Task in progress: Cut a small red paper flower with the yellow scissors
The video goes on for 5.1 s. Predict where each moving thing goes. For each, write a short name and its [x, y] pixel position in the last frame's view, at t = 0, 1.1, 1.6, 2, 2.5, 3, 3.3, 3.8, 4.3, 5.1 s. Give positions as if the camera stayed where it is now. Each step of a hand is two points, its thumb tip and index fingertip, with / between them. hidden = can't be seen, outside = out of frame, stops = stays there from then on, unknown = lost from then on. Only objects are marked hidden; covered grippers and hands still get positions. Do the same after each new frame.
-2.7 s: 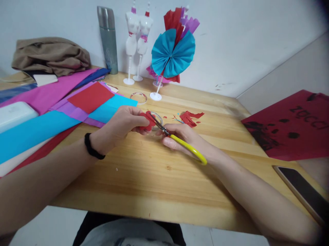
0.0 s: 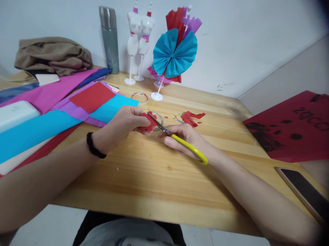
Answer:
yellow-handled scissors: [171, 135] hidden [181, 121] [184, 119] [193, 119] [189, 119] [188, 119] [185, 121] [191, 121] [184, 122]
small red paper flower: [149, 122] [158, 131] [163, 128] [164, 124] [173, 119] [169, 125] [171, 125] [167, 127] [165, 123] [164, 107]
left hand: [151, 124]/[153, 127] [160, 136]/[156, 138] [167, 128]/[160, 134] [154, 106]/[161, 128] [182, 120]/[174, 125] [172, 130]/[167, 132] [174, 125]/[167, 131] [178, 128]/[169, 132] [172, 122]/[166, 127] [171, 110]/[167, 115]

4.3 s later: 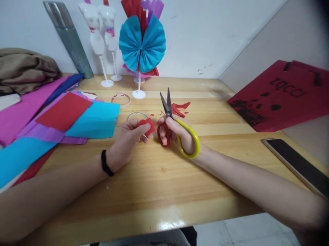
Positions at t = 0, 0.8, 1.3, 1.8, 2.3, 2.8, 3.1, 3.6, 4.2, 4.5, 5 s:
yellow-handled scissors: [172, 120] [165, 123] [163, 126] [162, 127] [161, 128] [163, 121] [162, 124] [162, 125] stops
small red paper flower: [148, 126] [141, 111] [139, 112] [138, 114] [138, 116] [143, 109] [145, 110] stops
left hand: [154, 124]/[150, 130] [148, 113]/[145, 120] [144, 114]/[139, 119] [140, 117]/[138, 116] [140, 118]/[141, 121] [154, 107]/[150, 114] [156, 107]/[150, 115] [156, 109]/[149, 117] [150, 110]/[145, 120] [151, 111]/[146, 120] [150, 112]/[149, 120]
right hand: [162, 115]/[162, 126] [157, 124]/[150, 129] [154, 128]/[149, 132] [152, 132]/[154, 137] [151, 133]/[158, 139] [156, 121]/[151, 128] [154, 123]/[151, 131] [153, 126]/[148, 130] [153, 131]/[149, 132] [150, 132]/[151, 133] [146, 132]/[153, 134]

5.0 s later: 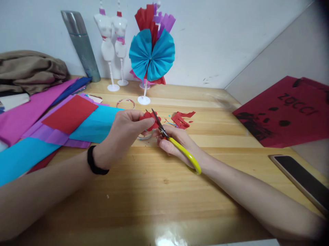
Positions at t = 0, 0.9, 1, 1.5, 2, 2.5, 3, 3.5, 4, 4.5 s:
right hand: [152, 142]/[157, 143] [159, 143]/[153, 141] [158, 143]/[153, 141] [150, 143]/[159, 143] [152, 141]/[159, 143] [155, 138]/[153, 140] [157, 138]/[153, 141] [157, 140]/[154, 143] [158, 139]/[160, 146] [158, 139]/[150, 142]

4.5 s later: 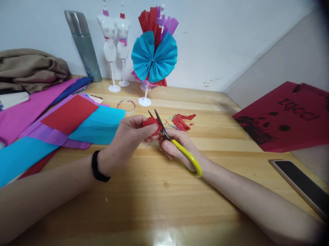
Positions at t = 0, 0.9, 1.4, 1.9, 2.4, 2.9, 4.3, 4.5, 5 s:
small red paper flower: [153, 128] [156, 130] [155, 128] [157, 130] stops
left hand: [163, 127]/[158, 132] [165, 132]/[159, 141] [164, 133]/[158, 139] [164, 130]/[156, 141] [165, 130]/[156, 141] [165, 130]/[157, 142] [162, 130]/[156, 137] [163, 130]/[156, 137] [161, 131]/[154, 137]

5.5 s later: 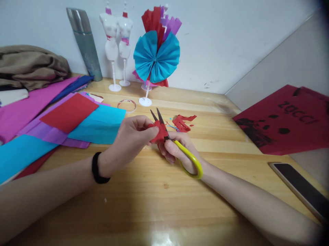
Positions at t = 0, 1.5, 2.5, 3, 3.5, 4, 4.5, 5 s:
yellow-handled scissors: [171, 139] [170, 139] [170, 140] [169, 139] [168, 140] [181, 127] [182, 125] [178, 127]
small red paper flower: [158, 131] [152, 126] [149, 122] [148, 121] [145, 118] [146, 118] [155, 133] [159, 136]
left hand: [160, 132]/[153, 136] [156, 126]/[151, 132] [154, 122]/[150, 129] [153, 121]/[150, 126] [151, 118]/[147, 122] [154, 119]/[150, 123] [162, 136]/[159, 138] [165, 142]/[161, 143]
right hand: [163, 140]/[156, 149] [163, 140]/[162, 150] [163, 141]/[165, 154] [161, 141]/[166, 155] [158, 141]/[166, 154] [173, 124]/[166, 133] [162, 133]/[167, 120] [160, 133]/[167, 124]

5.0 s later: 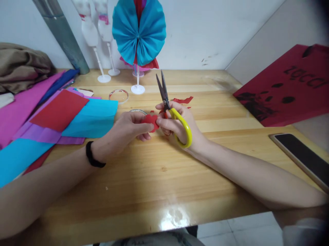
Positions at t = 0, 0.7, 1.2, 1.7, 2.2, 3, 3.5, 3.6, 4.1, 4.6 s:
yellow-handled scissors: [169, 111] [170, 110] [171, 109] [170, 106] [188, 90] [171, 99] [171, 96] [169, 97] [163, 110] [156, 115]
small red paper flower: [151, 123] [152, 126] [153, 119] [151, 114] [133, 96] [147, 107] [145, 103] [144, 103] [135, 97] [135, 97]
left hand: [158, 128]/[154, 130] [156, 132]/[151, 135] [162, 117]/[153, 126] [159, 113]/[152, 121] [141, 98]/[133, 101] [159, 112]/[150, 112] [157, 102]/[150, 109] [155, 101]/[149, 108] [143, 94]/[136, 99] [142, 94]/[135, 99]

